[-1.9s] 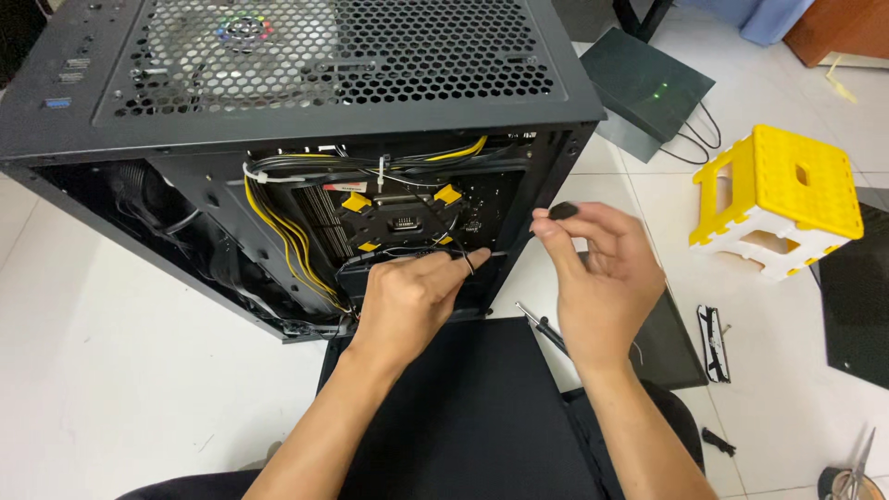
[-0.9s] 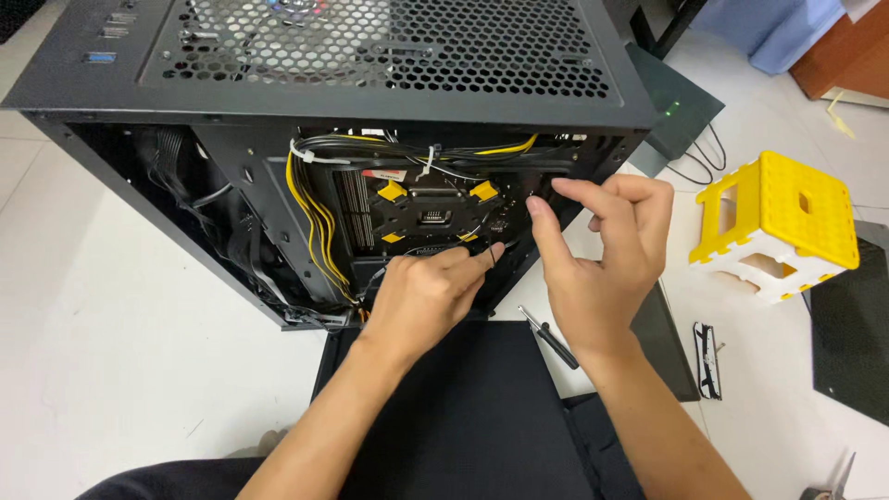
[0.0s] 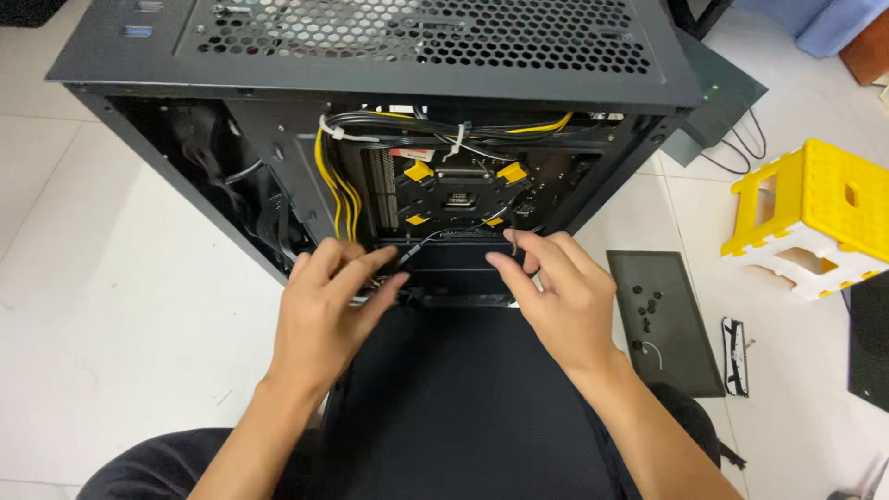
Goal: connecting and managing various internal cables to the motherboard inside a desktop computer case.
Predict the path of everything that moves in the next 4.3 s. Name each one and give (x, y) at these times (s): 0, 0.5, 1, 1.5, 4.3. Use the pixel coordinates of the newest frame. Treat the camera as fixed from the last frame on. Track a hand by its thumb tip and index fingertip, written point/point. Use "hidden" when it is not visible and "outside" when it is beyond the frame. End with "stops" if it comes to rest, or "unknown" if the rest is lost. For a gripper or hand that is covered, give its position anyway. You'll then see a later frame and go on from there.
bundle of black cables: (278, 236) (278, 236) (278, 236) (278, 236) (324, 278)
left hand: (397, 275)/(393, 258) (387, 249)/(391, 241) (400, 252)/(401, 243) (391, 241)/(404, 238) (387, 303)/(379, 295)
right hand: (499, 254)/(510, 238) (506, 232)/(508, 236) (511, 232)/(514, 231) (515, 235)/(514, 231) outside

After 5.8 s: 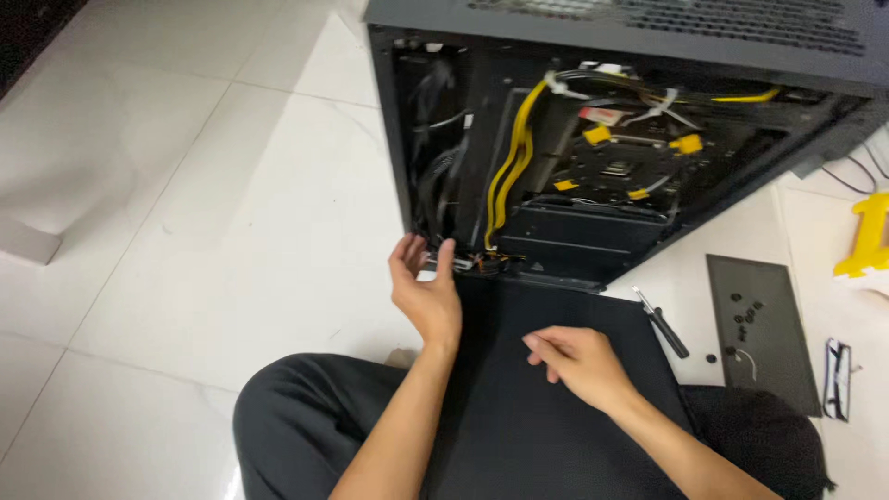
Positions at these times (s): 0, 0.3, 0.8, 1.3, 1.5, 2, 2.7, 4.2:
white twist tie: (749, 360) (749, 360) (722, 345) (685, 325) (509, 308) (439, 240) (437, 238) (425, 245)
left hand: (451, 243)/(412, 238) (449, 242)/(422, 239) (440, 245)/(424, 247) (439, 242)/(415, 237) (435, 243)/(422, 241) (439, 239)/(420, 234) (441, 240)/(423, 234) (429, 244)/(421, 236)
right hand: (538, 341)/(528, 341) (660, 360)/(650, 358) (736, 359)/(746, 366) (668, 338)/(658, 313) (526, 302)/(519, 298) (445, 239)/(452, 251) (430, 251)/(430, 263) (429, 247)/(424, 243)

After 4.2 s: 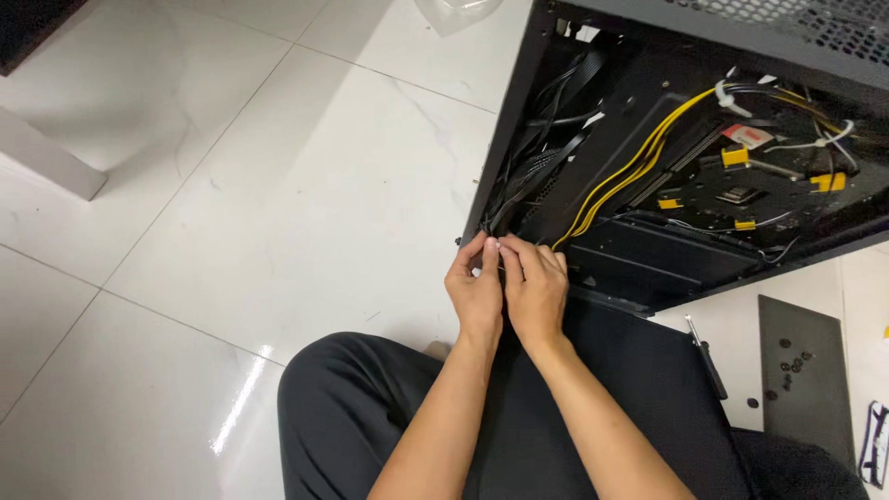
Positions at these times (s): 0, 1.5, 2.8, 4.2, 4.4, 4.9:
left hand: (496, 242)/(487, 232) (481, 239)/(484, 239) (481, 243)/(480, 245) (488, 237)/(485, 242) (486, 232)/(490, 237) (472, 236)/(479, 240)

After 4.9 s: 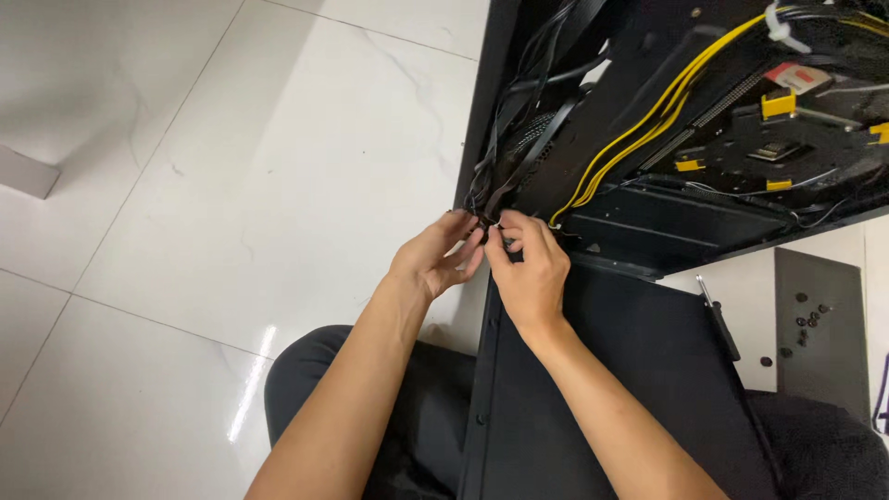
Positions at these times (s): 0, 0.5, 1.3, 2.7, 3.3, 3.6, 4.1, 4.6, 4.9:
left hand: (463, 215)/(471, 218) (475, 219)/(477, 221) (498, 222)/(489, 223) (484, 217)/(485, 223) (486, 220)/(484, 218) stops

